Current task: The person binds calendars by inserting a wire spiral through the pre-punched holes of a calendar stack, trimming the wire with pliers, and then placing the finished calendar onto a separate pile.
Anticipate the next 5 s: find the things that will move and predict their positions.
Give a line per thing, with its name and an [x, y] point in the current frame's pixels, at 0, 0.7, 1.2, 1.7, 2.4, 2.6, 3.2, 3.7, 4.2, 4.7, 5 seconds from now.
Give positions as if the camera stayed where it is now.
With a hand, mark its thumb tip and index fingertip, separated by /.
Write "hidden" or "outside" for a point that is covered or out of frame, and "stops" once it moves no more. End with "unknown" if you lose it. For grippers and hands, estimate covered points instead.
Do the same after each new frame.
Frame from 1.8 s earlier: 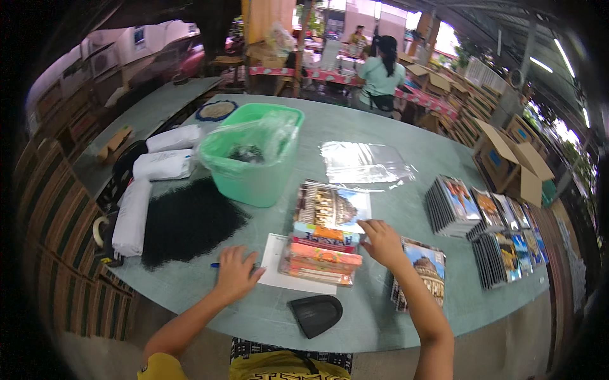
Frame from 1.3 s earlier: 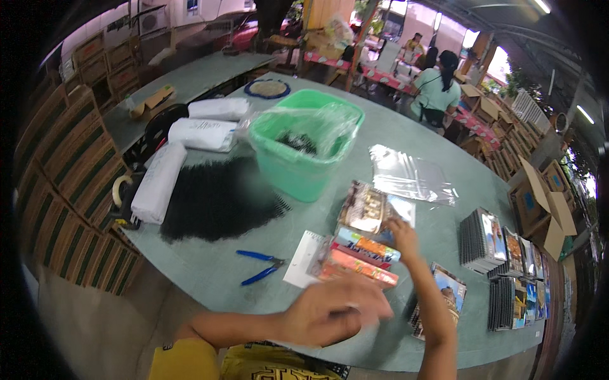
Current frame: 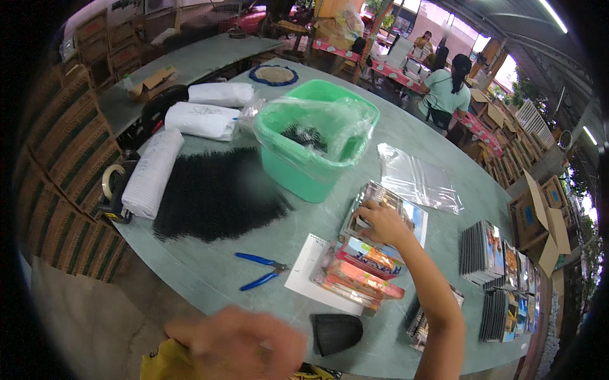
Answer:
stack of unbound calendars: [388, 215] [389, 222] [417, 236] [379, 261] [383, 265] [378, 258] [390, 275] [414, 287] stops
calendar with building photo: hidden hidden hidden hidden hidden hidden hidden [362, 285] [362, 273] stops
black wire spiral: hidden hidden hidden hidden hidden hidden hidden [284, 244] [295, 252] [304, 243] [299, 232]
left hand: [286, 369]/[298, 360] outside [364, 241]/[367, 213] [349, 243]/[344, 225] [294, 228]/[294, 211] [173, 207]/[166, 201] [145, 185]/[143, 182] [289, 255]/[288, 224] [321, 261]/[318, 250] [324, 254]/[321, 245] [311, 252]/[309, 241]
right hand: [364, 234]/[357, 216] [385, 226]/[379, 198] [442, 273]/[449, 258] [405, 277]/[423, 258] [431, 254]/[420, 259] [424, 243]/[410, 250] [412, 253]/[423, 241] [348, 281]/[346, 266] [333, 249]/[348, 249] [338, 256]/[338, 244] [341, 253]/[347, 246]

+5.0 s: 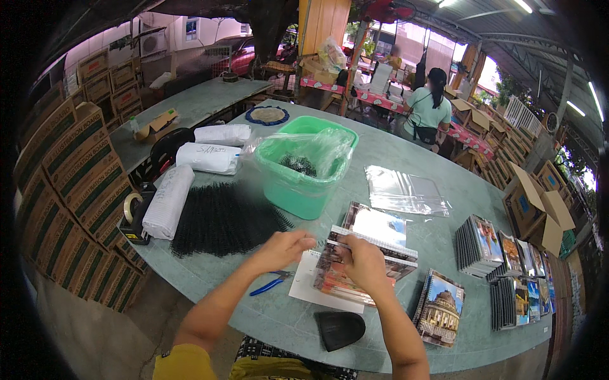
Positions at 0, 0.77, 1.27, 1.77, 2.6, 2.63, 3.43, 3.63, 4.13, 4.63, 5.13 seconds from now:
blue-handled pliers: [271, 281] [271, 281] [271, 281] [274, 279] [325, 247] [324, 248] [310, 280] stops
black rubber pad: [340, 330] [340, 330] [340, 330] [340, 330] [340, 330] [340, 330] [344, 335] [321, 256] [312, 242] [327, 244] [314, 315]
black wire spiral: [300, 238] [306, 242] [303, 235] [307, 233] [310, 227] [308, 218] [296, 242] [304, 244] [324, 248] [346, 252] [306, 243]
left hand: [310, 254]/[308, 246] [320, 243]/[319, 235] [318, 251]/[316, 239] [264, 296]/[280, 272] [305, 259]/[306, 242] [305, 257]/[306, 241] [354, 328]/[358, 317] [315, 249]/[310, 232] [303, 240]/[308, 223] [314, 240]/[323, 226] [320, 307]/[326, 297]
right hand: [335, 252]/[340, 246] [330, 252]/[337, 242] [337, 250]/[338, 238] [334, 247]/[340, 239] [333, 247]/[341, 242] [333, 247]/[341, 241] [332, 250]/[335, 242] [378, 263]/[380, 258] [365, 261]/[367, 256] [365, 263]/[367, 257] [346, 257]/[351, 251]

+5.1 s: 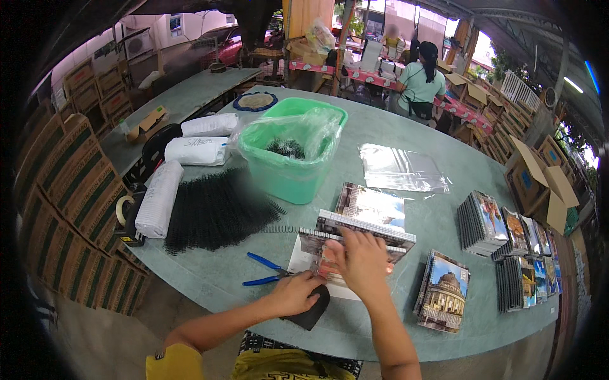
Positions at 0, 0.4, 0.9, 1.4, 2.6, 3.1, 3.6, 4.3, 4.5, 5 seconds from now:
blue-handled pliers: [269, 272] [269, 272] [269, 272] [269, 272] [269, 272] [269, 272] [269, 272] [275, 250] [277, 248] [281, 239]
black rubber pad: [309, 306] [307, 237] [314, 230] [341, 256] [348, 315] [339, 309] stops
calendar with building photo: [341, 255] [344, 258] [351, 259] [362, 258] [350, 263] [341, 254] [348, 255] [343, 258] stops
black wire spiral: [295, 230] [332, 232] [344, 240] [361, 239] [334, 241] [339, 237] [342, 237] [331, 228] [329, 232] hidden
left hand: [317, 296]/[323, 285] [303, 234]/[306, 218] [303, 222]/[303, 205] [338, 244]/[345, 232] [363, 302]/[372, 292] [391, 261]/[394, 255] [342, 287]/[359, 272] [283, 265]/[282, 259] [286, 255]/[287, 252] [287, 244]/[283, 228]
right hand: [339, 243]/[344, 236] [356, 247]/[362, 237] [369, 251]/[367, 242] [383, 252]/[385, 245] [383, 254]/[376, 248] [380, 257]/[377, 251] [390, 259]/[388, 247] [306, 228]/[300, 212] [306, 232]/[294, 216] [309, 231]/[295, 219]

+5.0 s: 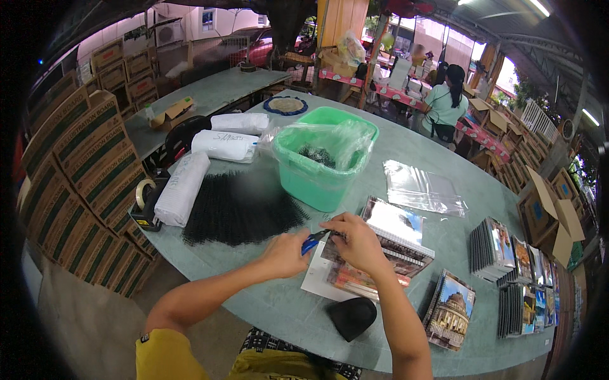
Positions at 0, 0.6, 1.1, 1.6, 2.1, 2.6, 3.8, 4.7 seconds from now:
blue-handled pliers: [310, 243] [313, 240] [310, 248] [274, 269] [278, 267] [277, 266] [268, 265] [268, 265]
calendar with building photo: [364, 267] [363, 267] [361, 266] [363, 273] [466, 299] [447, 310] [454, 312] [454, 312]
black wire spiral: hidden hidden [338, 233] [354, 254] [479, 318] [468, 319] hidden hidden
left hand: [311, 249]/[309, 234] [314, 251]/[307, 237] [320, 255]/[312, 243] [271, 275]/[270, 258] [275, 272]/[274, 255] [274, 272]/[271, 253] [210, 220]/[202, 222] [284, 205]/[283, 196]
right hand: [336, 239]/[324, 226] [334, 238]/[329, 228] [331, 240]/[339, 224] [359, 276]/[367, 255] [489, 318]/[492, 308] [467, 336]/[471, 335] [432, 258]/[422, 265] [345, 268]/[351, 257]

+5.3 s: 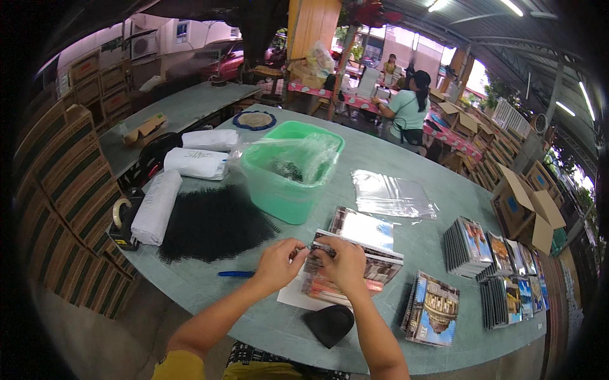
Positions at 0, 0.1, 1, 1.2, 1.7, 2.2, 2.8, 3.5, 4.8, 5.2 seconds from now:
blue-handled pliers: [238, 275] [238, 275] [238, 275] [238, 275] [238, 275] [238, 275] [238, 275] [249, 284] [262, 282] [267, 288]
black rubber pad: [329, 324] [329, 324] [329, 324] [329, 324] [329, 324] [329, 324] [309, 259] [291, 310] [291, 310] [307, 306]
black wire spiral: [306, 248] [301, 250] [303, 255] [302, 250] [292, 242] [292, 237] [324, 254] [281, 246] [285, 240] [301, 246]
left hand: [306, 253]/[302, 248] [307, 252]/[302, 247] [309, 257]/[304, 251] [308, 251]/[304, 247] [288, 243]/[286, 246] [318, 309]/[315, 292] [304, 265]/[312, 253] [243, 297]/[249, 273] [261, 290]/[252, 275] [303, 301]/[313, 284]
right hand: [317, 255]/[321, 244] [317, 255]/[320, 244] [321, 255]/[322, 245] [319, 259]/[320, 247] [313, 252]/[320, 244] [311, 248]/[317, 239] [346, 263]/[347, 259] [314, 253]/[319, 248] [307, 246]/[317, 242] [338, 259]/[341, 248]

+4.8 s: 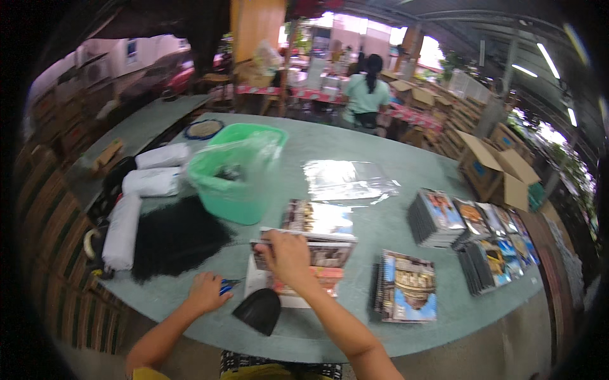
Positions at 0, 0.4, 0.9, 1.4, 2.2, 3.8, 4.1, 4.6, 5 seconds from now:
black rubber pad: [258, 310] [272, 304] [272, 271] [270, 291] [288, 291] [278, 256] [268, 248] [281, 243] [302, 270]
black wire spiral: [236, 242] [252, 245] [234, 245] [254, 252] [290, 246] hidden hidden hidden [291, 252]
left hand: [231, 295]/[220, 283] [269, 299]/[275, 282] [269, 266]/[277, 253] [271, 284]/[283, 274] [287, 281]/[297, 270] [266, 242]/[260, 223] [255, 227]/[246, 208] [269, 235]/[272, 216] [295, 267]/[310, 254]
right hand: [258, 245]/[267, 240] [292, 253]/[292, 242] [311, 262]/[307, 252] [313, 260]/[310, 252] [328, 263]/[331, 254] [307, 254]/[314, 252] [308, 256]/[313, 251] [313, 252]/[316, 248] [333, 258]/[333, 256]

